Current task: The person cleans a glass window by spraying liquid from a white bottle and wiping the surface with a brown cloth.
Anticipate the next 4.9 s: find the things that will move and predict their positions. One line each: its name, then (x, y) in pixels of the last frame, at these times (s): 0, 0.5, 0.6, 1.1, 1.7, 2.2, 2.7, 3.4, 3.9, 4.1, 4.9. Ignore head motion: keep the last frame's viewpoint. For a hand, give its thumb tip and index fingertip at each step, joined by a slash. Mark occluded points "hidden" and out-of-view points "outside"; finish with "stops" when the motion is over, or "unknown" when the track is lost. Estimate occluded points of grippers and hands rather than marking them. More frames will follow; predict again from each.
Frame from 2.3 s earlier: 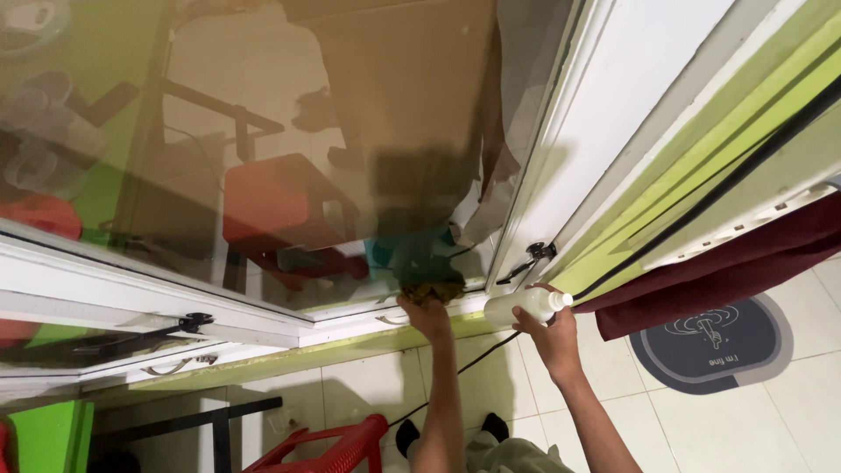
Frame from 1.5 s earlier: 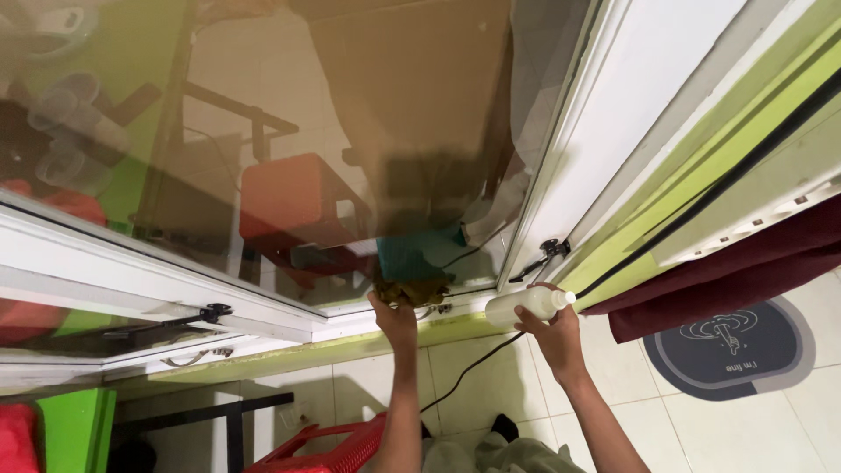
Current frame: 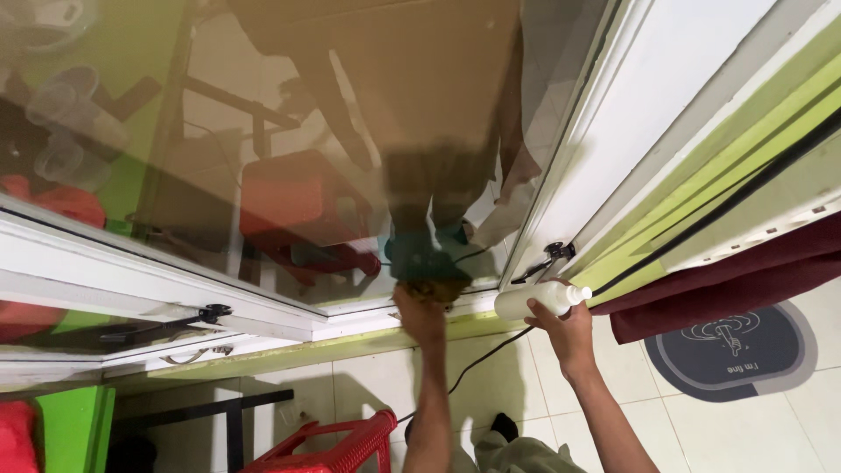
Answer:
yellow-brown cloth: (434, 288) (480, 279) (484, 280) (410, 292) (341, 301) (331, 320) (352, 313) (340, 340) (343, 344) (330, 347) (321, 352)
white spray bottle: (537, 301) (537, 301) (537, 302) (516, 304) (444, 320) (409, 338) (425, 335) (419, 340) (394, 336) (402, 344) (380, 365)
left hand: (433, 301)/(401, 281) (475, 281)/(455, 273) (480, 281)/(461, 273) (404, 297)/(384, 287) (335, 307)/(315, 300) (326, 319)/(312, 303) (341, 310)/(339, 295) (307, 331)/(305, 315) (325, 320)/(304, 317) (303, 322)/(291, 322) (298, 328)/(287, 321)
right hand: (533, 302)/(546, 281) (533, 300)/(547, 279) (532, 302)/(546, 281) (509, 304)/(522, 285) (434, 320)/(453, 304) (397, 337)/(421, 322) (403, 338)/(444, 311) (397, 335)/(436, 319) (380, 338)/(420, 290) (387, 348)/(401, 294) (364, 355)/(373, 310)

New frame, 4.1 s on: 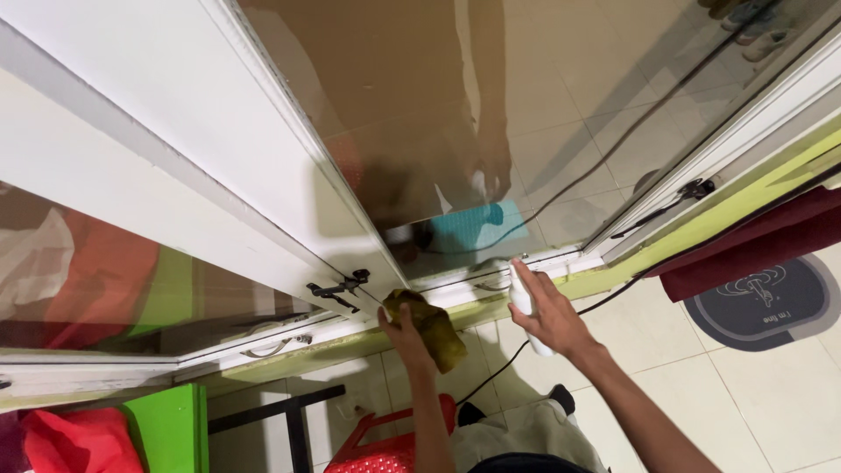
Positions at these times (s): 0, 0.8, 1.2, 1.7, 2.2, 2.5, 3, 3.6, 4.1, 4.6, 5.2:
yellow-brown cloth: (430, 326) (420, 332) (423, 335) (439, 335) (438, 331) (434, 330) (438, 324) (443, 328) (461, 320) (467, 326) (451, 329)
white spray bottle: (527, 305) (501, 331) (507, 328) (522, 330) (549, 331) (556, 329) (567, 322) (579, 325) (618, 312) (598, 300) (587, 295)
left hand: (405, 303)/(380, 308) (398, 310)/(375, 307) (394, 310)/(376, 310) (396, 324)/(415, 311) (412, 326)/(424, 312) (413, 322)/(424, 311) (420, 328)/(427, 309) (428, 325)/(433, 310) (448, 327)/(446, 301) (445, 325)/(453, 306) (443, 332)/(437, 320)
right hand: (510, 312)/(518, 258) (481, 324)/(483, 279) (488, 315)/(495, 274) (506, 315)/(520, 277) (532, 315)/(553, 280) (540, 313)/(564, 279) (552, 304)/(583, 272) (561, 307)/(585, 277) (603, 294)/(629, 265) (577, 287)/(587, 256) (569, 283)/(582, 246)

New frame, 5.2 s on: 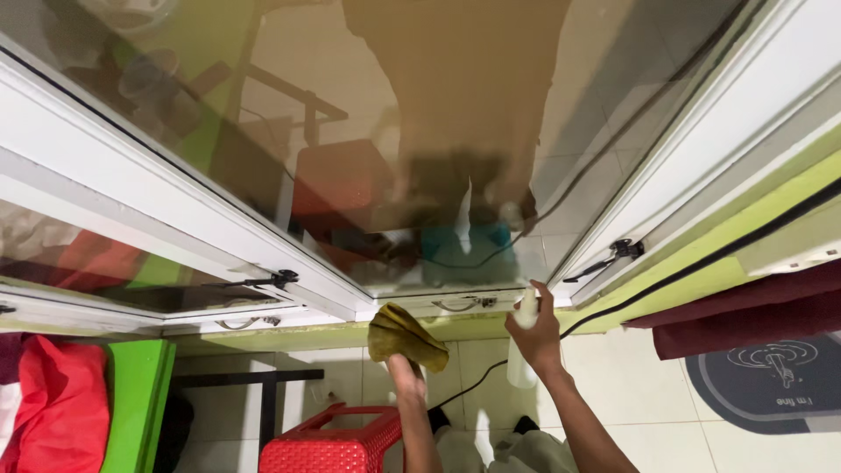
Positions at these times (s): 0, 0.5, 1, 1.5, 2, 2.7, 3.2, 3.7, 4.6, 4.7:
yellow-brown cloth: (405, 338) (383, 317) (391, 294) (438, 292) (407, 296) (396, 297) (414, 296) (479, 296) (472, 294) (492, 293)
white spray bottle: (524, 332) (503, 321) (496, 330) (500, 333) (503, 321) (512, 318) (556, 308) (580, 301) (595, 299) (598, 297)
left hand: (394, 338)/(395, 326) (373, 315)/(374, 308) (399, 297)/(377, 287) (437, 290)/(420, 282) (408, 283)/(395, 279) (398, 293)/(383, 277) (413, 291)/(392, 283) (474, 293)/(456, 280) (472, 296)/(460, 284) (491, 291)/(476, 282)
right hand: (509, 317)/(531, 283) (495, 301)/(519, 277) (488, 309)/(512, 296) (491, 312)/(514, 298) (491, 319)/(523, 282) (498, 310)/(515, 293) (548, 299)/(568, 280) (570, 291)/(589, 271) (588, 286)/(606, 269) (590, 283)/(606, 270)

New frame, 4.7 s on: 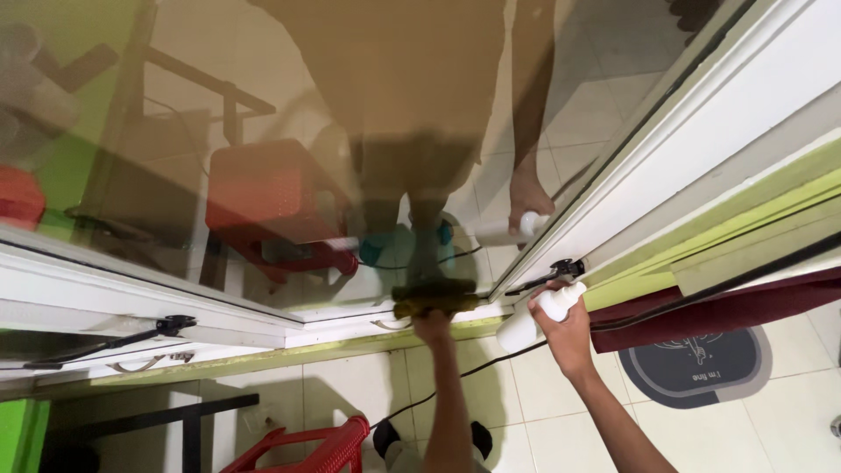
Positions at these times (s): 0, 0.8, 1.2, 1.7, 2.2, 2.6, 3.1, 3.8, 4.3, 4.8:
yellow-brown cloth: (435, 304) (454, 300) (453, 296) (405, 309) (444, 302) (373, 310) (451, 297) (349, 311) (356, 313) (340, 317)
white spray bottle: (540, 315) (546, 325) (546, 321) (542, 322) (538, 320) (543, 319) (530, 321) (457, 327) (432, 332) (438, 338)
left hand: (433, 302)/(419, 292) (458, 299)/(433, 291) (459, 298)/(428, 293) (412, 314)/(388, 308) (448, 292)/(420, 285) (371, 305)/(357, 300) (461, 296)/(434, 296) (355, 309)/(335, 305) (366, 308)/(333, 301) (342, 322)/(321, 314)
right hand: (531, 301)/(548, 286) (538, 318)/(546, 298) (538, 312)/(547, 293) (534, 313)/(542, 293) (531, 313)/(540, 291) (536, 311)/(545, 289) (521, 309)/(534, 291) (447, 318)/(460, 296) (423, 323)/(438, 302) (426, 334)/(442, 313)

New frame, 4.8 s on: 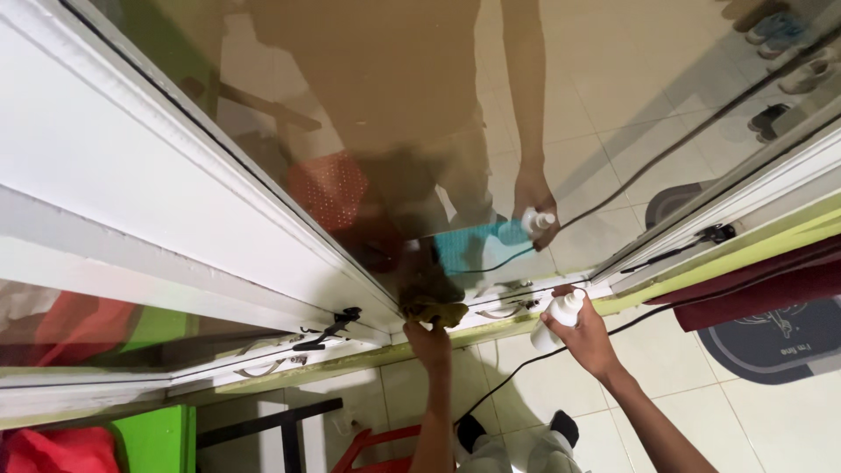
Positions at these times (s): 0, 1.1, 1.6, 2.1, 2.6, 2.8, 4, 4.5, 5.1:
yellow-brown cloth: (436, 313) (444, 318) (471, 305) (440, 318) (433, 318) (442, 315) (435, 318) (447, 310) (436, 310)
white spray bottle: (557, 319) (555, 333) (565, 338) (572, 331) (588, 312) (589, 311) (592, 309) (566, 305) (573, 295)
left hand: (439, 318)/(417, 312) (448, 322)/(424, 308) (466, 309)/(448, 297) (438, 326)/(419, 303) (436, 331)/(412, 310) (445, 328)/(420, 307) (440, 328)/(413, 306) (451, 315)/(417, 299) (441, 323)/(411, 300)
right hand: (545, 317)/(556, 296) (552, 320)/(569, 306) (563, 323)/(580, 312) (562, 323)/(581, 305) (573, 309)/(589, 287) (575, 308)/(590, 286) (586, 297)/(599, 280) (557, 295)/(573, 275) (562, 289)/(577, 268)

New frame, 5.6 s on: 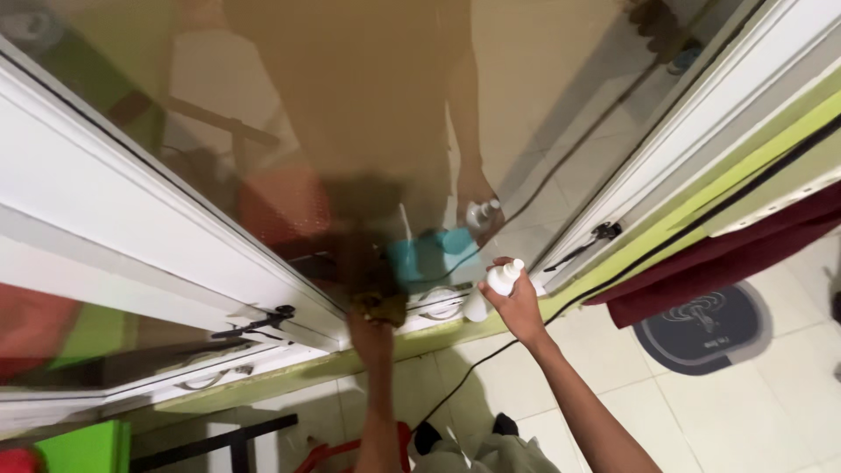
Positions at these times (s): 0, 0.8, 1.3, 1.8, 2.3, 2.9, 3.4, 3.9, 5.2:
yellow-brown cloth: (378, 309) (407, 305) (373, 314) (476, 285) (414, 305) (499, 275) (469, 287) (518, 268) (484, 280)
white spray bottle: (493, 288) (490, 296) (515, 290) (541, 278) (571, 273) (585, 266) stops
left hand: (381, 324)/(351, 302) (408, 315)/(386, 297) (375, 325)/(354, 311) (471, 294)/(448, 279) (416, 320)/(395, 297) (502, 290)/(475, 270) (473, 298)/(444, 283) (519, 272)/(501, 269) (482, 284)/(462, 274)
right hand: (482, 286)/(495, 266) (478, 294)/(492, 273) (505, 289)/(517, 270) (530, 277)/(540, 258) (560, 272)/(568, 253) (572, 268)/(581, 249) (576, 270)/(584, 252) (574, 270)/(583, 251) (570, 263)/(582, 247)

